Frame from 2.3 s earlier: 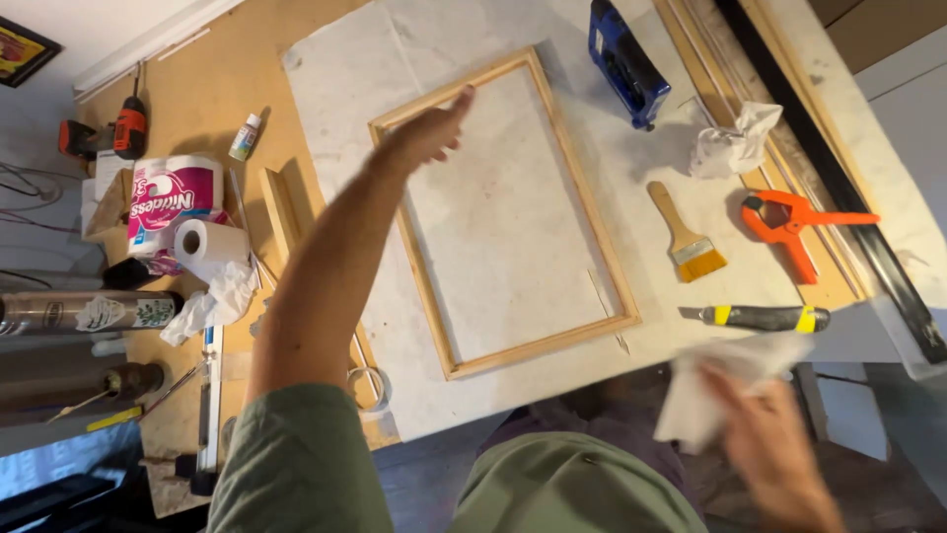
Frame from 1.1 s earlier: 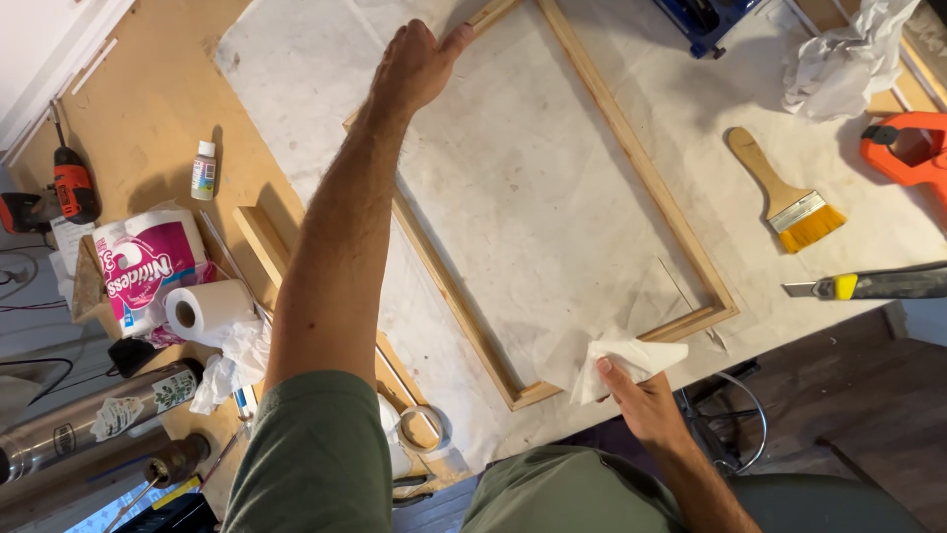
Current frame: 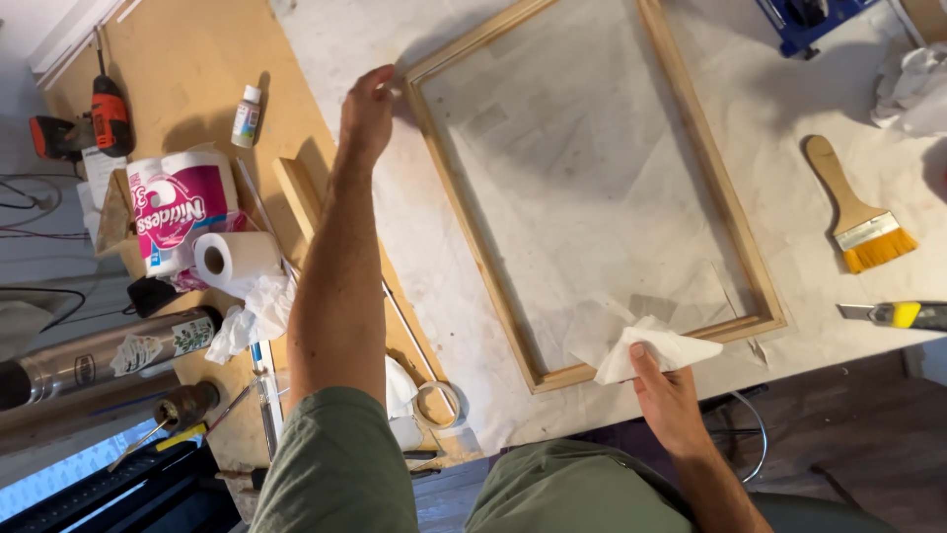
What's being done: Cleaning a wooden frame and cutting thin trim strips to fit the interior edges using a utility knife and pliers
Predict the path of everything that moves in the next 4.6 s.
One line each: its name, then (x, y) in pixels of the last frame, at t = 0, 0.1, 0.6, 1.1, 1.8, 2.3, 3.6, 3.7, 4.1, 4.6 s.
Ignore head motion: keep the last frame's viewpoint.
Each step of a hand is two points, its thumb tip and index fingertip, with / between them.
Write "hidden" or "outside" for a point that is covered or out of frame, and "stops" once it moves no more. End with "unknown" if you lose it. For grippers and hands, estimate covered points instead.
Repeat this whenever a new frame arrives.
rectangular wooden frame: (592, 185) (592, 185) (594, 184) (595, 179) (599, 173) (606, 162) (585, 155) (586, 155) stops
folded white paper towel: (654, 351) (654, 350) (664, 349) (653, 348) (661, 341) (672, 325) (806, 262) (808, 263) (808, 253) (821, 256)
left hand: (388, 92)/(391, 66) (396, 97)/(396, 66) (397, 94)/(406, 66) (434, 44)/(440, 28) (448, 28)/(434, 3) (543, 393)/(526, 377) (557, 378)/(528, 356) (557, 377)/(528, 357) (545, 375)/(531, 361) (549, 390)/(543, 370)
right hand: (636, 349)/(631, 334) (635, 349)/(631, 335) (639, 349)/(636, 351) (632, 348)/(634, 357) (648, 335)/(631, 338) (633, 360)/(643, 366) (793, 304)/(817, 321) (797, 302)/(816, 310) (803, 305)/(808, 282) (802, 304)/(802, 294)

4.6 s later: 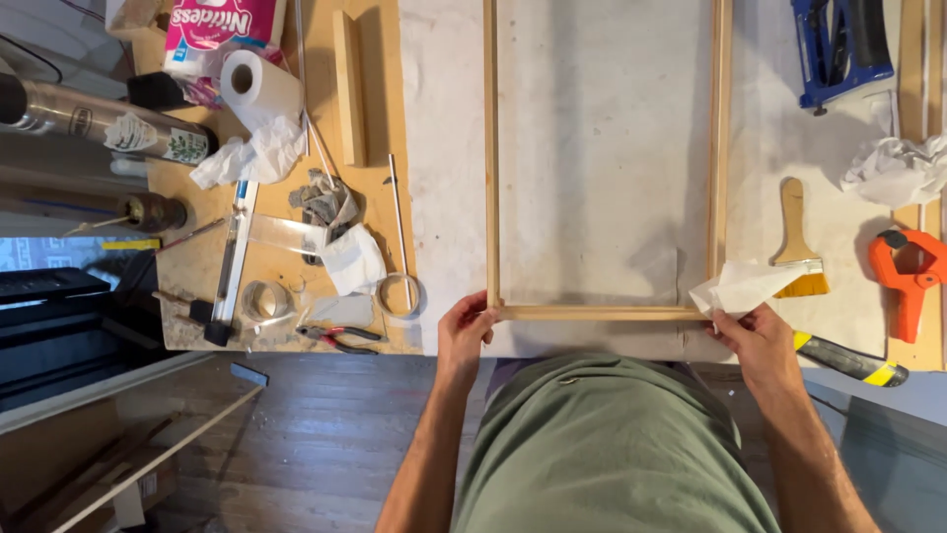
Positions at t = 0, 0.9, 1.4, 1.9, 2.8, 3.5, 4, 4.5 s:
rectangular wooden frame: (607, 133) (608, 154) (597, 166) (593, 136) (616, 133) (518, 121) (511, 197) (502, 200)
folded white paper towel: (744, 286) (743, 278) (782, 238) (700, 228) (825, 124) stops
wooden-handled paintbrush: (796, 241) (796, 241) (796, 241) (796, 241) (796, 241) (796, 241) (796, 241) (766, 221)
left hand: (495, 304)/(496, 289) (496, 301)/(489, 283) (489, 303)/(482, 280) (479, 297)/(481, 283) outside (306, 84)/(310, 127) (319, 196)/(330, 234) (295, 211)/(328, 219)
right hand: (715, 310)/(719, 303) (719, 302)/(719, 299) (777, 281)/(797, 273) (739, 251)/(731, 237) (619, 299)/(610, 313) (678, 162)/(710, 160) (687, 180)/(709, 185) (749, 225)/(762, 230)

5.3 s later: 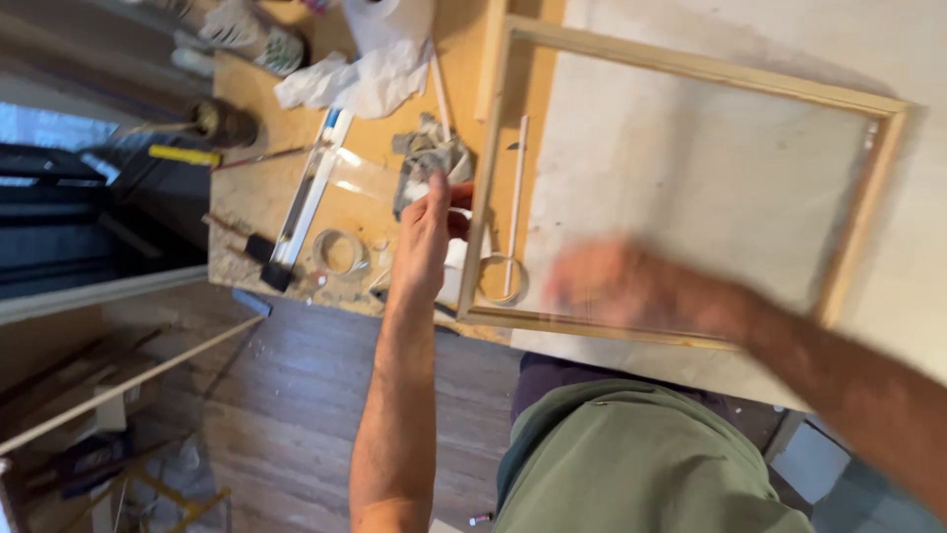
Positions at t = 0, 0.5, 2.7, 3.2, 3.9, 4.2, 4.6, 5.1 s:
rectangular wooden frame: (681, 185) (657, 217) (728, 157) (731, 167) stops
wooden-handled paintbrush: (804, 362) (692, 396) (930, 131) (913, 299) stops
left hand: (437, 177)/(478, 192) (462, 183)/(482, 196) (697, 371)/(695, 358) (682, 359)/(690, 364) (773, 355)/(767, 355) (775, 355)/(774, 358) (812, 353)/(802, 355) (825, 349)/(817, 349)
right hand: (588, 247)/(597, 259) (727, 389)/(708, 379) (930, 48)/(936, 61) outside outside outside outside outside

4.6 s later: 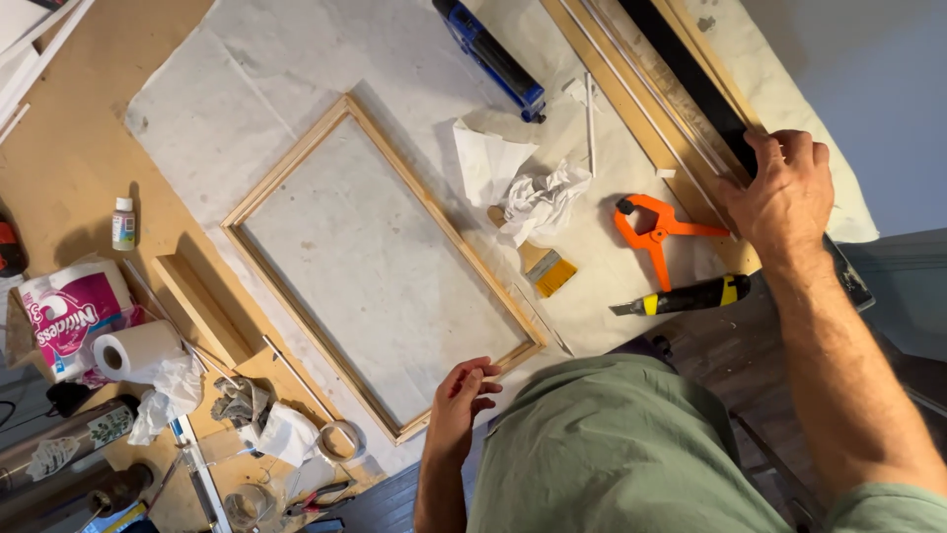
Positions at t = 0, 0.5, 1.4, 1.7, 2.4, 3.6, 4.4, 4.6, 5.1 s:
long black straightedge: (718, 96) (707, 74) outside (390, 8) (193, 45) (193, 45) hidden hidden hidden
thin white trim strip: (644, 111) (644, 111) (644, 111) (644, 111) (644, 111) (677, 107) (412, 234) (385, 251) (465, 205)
thin white trim strip: (666, 104) (666, 104) (666, 104) (666, 104) (666, 104) (670, 103) (405, 240) (385, 270) (369, 285)
thin white trim strip: (670, 104) (670, 104) (670, 104) (670, 104) (670, 104) (667, 103) (403, 242) (382, 271) (367, 288)
left hand: (476, 367)/(490, 362) (485, 355)/(497, 349) (464, 362)/(476, 353) (462, 360)/(473, 348) (477, 334)/(487, 326) (426, 393)/(443, 377) (430, 465)/(434, 446) (434, 479)/(442, 466) (424, 488)/(430, 471)
right hand: (715, 181)/(754, 130) (774, 149)/(763, 150) outside unknown

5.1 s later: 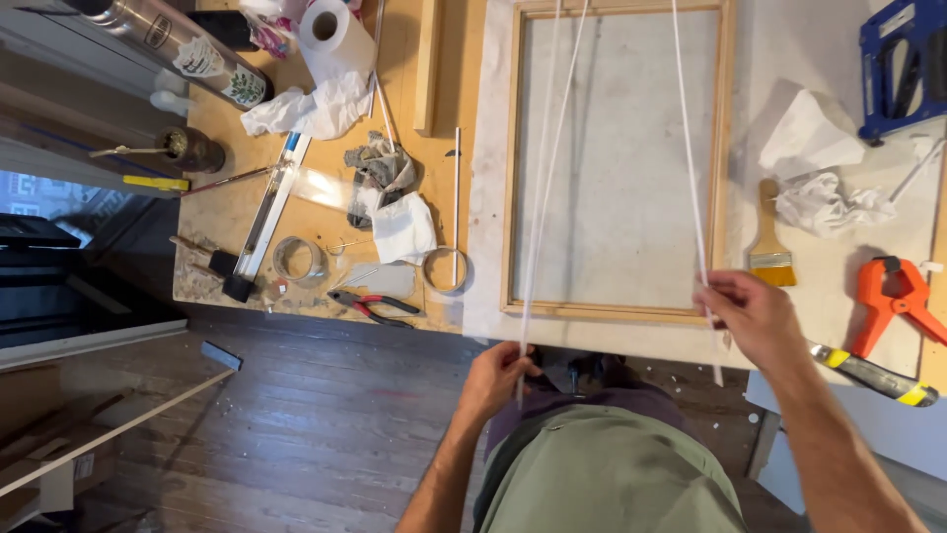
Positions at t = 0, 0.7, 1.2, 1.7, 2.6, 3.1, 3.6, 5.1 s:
thin white trim strip: (692, 178) (719, 188) (797, 153) hidden hidden hidden hidden outside
thin white trim strip: (545, 178) (513, 236) (522, 228) (517, 213) (544, 205) (770, 88) (621, 155) (808, 170)
thin white trim strip: (540, 178) (504, 235) (512, 227) (510, 212) (543, 202) (724, 82) (603, 176) (539, 256)
left hand: (526, 364)/(533, 356) (488, 436)/(497, 427) (489, 434)/(497, 424) (493, 428)/(501, 414) (523, 427)/(528, 418) (582, 351)/(576, 326) (493, 289)/(495, 272) (504, 262)/(503, 241)
right hand: (701, 299)/(700, 286) (772, 436)/(768, 428) (825, 330)/(829, 310) (919, 115)/(903, 87) (524, 337)/(516, 344) (720, 182)/(699, 180) (628, 317)/(632, 320) (766, 272)/(783, 264)

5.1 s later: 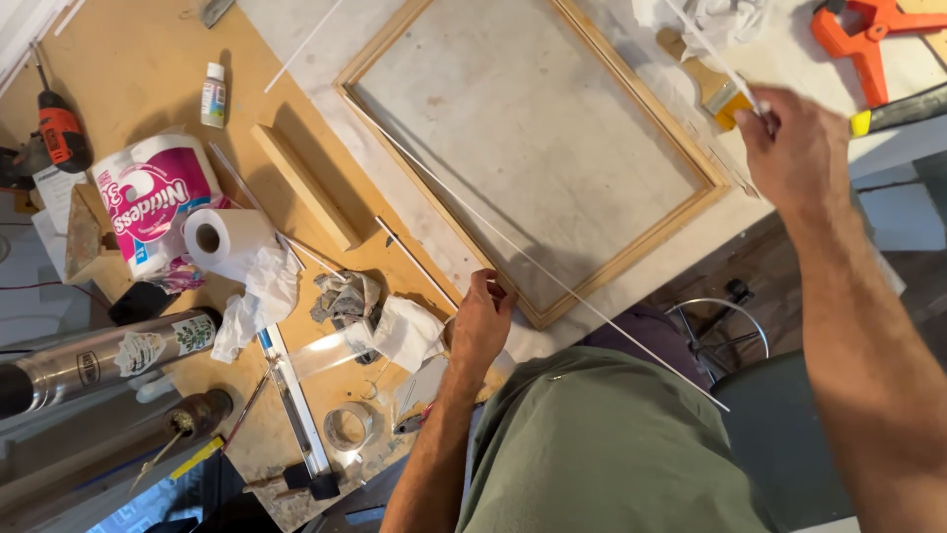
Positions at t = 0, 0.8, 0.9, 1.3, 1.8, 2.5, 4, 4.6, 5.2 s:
rectangular wooden frame: (533, 126) (533, 126) (533, 126) (533, 126) (533, 126) (533, 126) (525, 199) (615, 165) (615, 152)
thin white trim strip: (536, 264) (519, 250) (530, 248) (572, 253) (579, 247) (563, 243) (667, 211) stops
left hand: (511, 295)/(496, 277) (486, 251)/(465, 250) (493, 252)/(468, 246) (527, 251)/(511, 235) (550, 255)/(556, 239) (580, 288)/(580, 282) (383, 340)/(395, 349) (510, 342)/(507, 339) (504, 319)/(498, 314)
right hand: (740, 115)/(749, 95) (605, 318)/(604, 313) (608, 312)/(608, 305) (654, 314)/(649, 322) (633, 304)/(630, 301) (613, 305)/(615, 303) (681, 184)/(697, 153) (768, 111)/(773, 76) (768, 96)/(772, 62)

